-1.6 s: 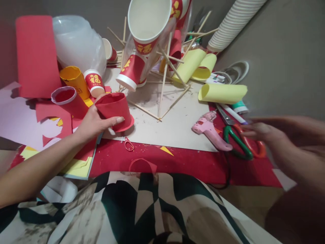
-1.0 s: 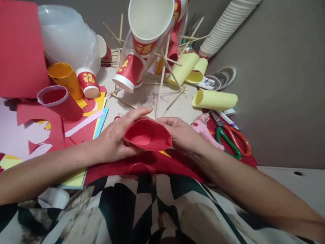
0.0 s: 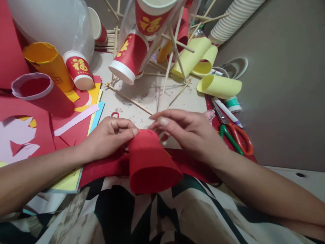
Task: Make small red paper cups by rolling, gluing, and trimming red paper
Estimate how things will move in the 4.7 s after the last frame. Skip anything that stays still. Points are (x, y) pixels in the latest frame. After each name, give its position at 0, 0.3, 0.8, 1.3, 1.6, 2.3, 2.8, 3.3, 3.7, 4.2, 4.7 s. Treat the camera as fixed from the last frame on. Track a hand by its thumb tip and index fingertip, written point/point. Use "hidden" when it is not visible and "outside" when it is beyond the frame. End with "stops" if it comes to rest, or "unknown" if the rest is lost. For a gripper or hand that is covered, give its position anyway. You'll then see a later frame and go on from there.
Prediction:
red handmade paper cup: (151, 163) (147, 145) (144, 142) (146, 112) (130, 100) (107, 87) (119, 150) (119, 138) (118, 137) (116, 136) (116, 132)
small red-handled scissors: (124, 149) (124, 149) (124, 149) (124, 149) (124, 149) (146, 139) (156, 134) (149, 131) stops
pink hot glue gun: (210, 116) (210, 116) (210, 116) (210, 116) (210, 116) (210, 116) (210, 116) (208, 127) (240, 108) (252, 73) (231, 109)
left hand: (144, 132)/(137, 142) (137, 124)/(132, 132) (135, 112)/(135, 136) (120, 93)/(138, 102) (106, 79)/(127, 90) (95, 80)/(119, 85) (129, 112)/(144, 135) (125, 110)/(140, 128) (124, 107)/(135, 128) (122, 106)/(135, 122) (121, 100)/(137, 126)
right hand: (157, 122)/(153, 128) (166, 151)/(160, 126) (154, 133)/(148, 138) (147, 109)/(160, 119) (145, 88)/(144, 104) (143, 148)/(151, 147) (159, 146)/(154, 143) (207, 134)/(214, 125) (243, 119)/(244, 109) (253, 84)/(249, 81) (231, 114)/(236, 110)

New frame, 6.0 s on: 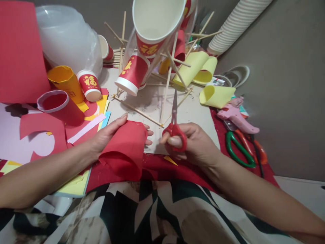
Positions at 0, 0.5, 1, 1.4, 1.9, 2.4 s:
red handmade paper cup: (124, 150) (122, 148) (123, 149) (124, 136) (126, 136) (123, 136)
small red-handled scissors: (174, 129) (159, 145) (157, 146) (163, 131) (158, 137) (157, 138)
left hand: (128, 115)/(145, 128) (128, 117)/(144, 132) (130, 117)/(149, 131) (131, 109)/(148, 125) (133, 111)/(150, 125) (131, 109)/(151, 123)
right hand: (167, 141)/(166, 147) (155, 155)/(171, 155) (155, 156)/(166, 155) (153, 139)/(172, 143) (157, 145)/(168, 145) (158, 146)/(171, 147)

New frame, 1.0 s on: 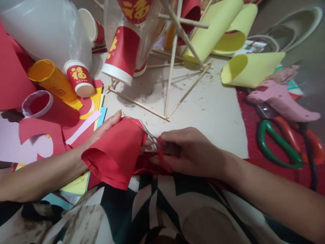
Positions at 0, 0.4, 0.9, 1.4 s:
red handmade paper cup: (116, 153) (118, 136) (119, 138) (116, 137)
small red-handled scissors: (157, 146) (163, 129) (159, 134) (158, 135)
left hand: (124, 113)/(145, 132) (126, 104)/(145, 121) (127, 106)/(147, 123) (125, 103)/(147, 121)
right hand: (154, 159)/(168, 157) (150, 140)/(176, 143) (158, 144)/(171, 144) (159, 146)/(174, 146)

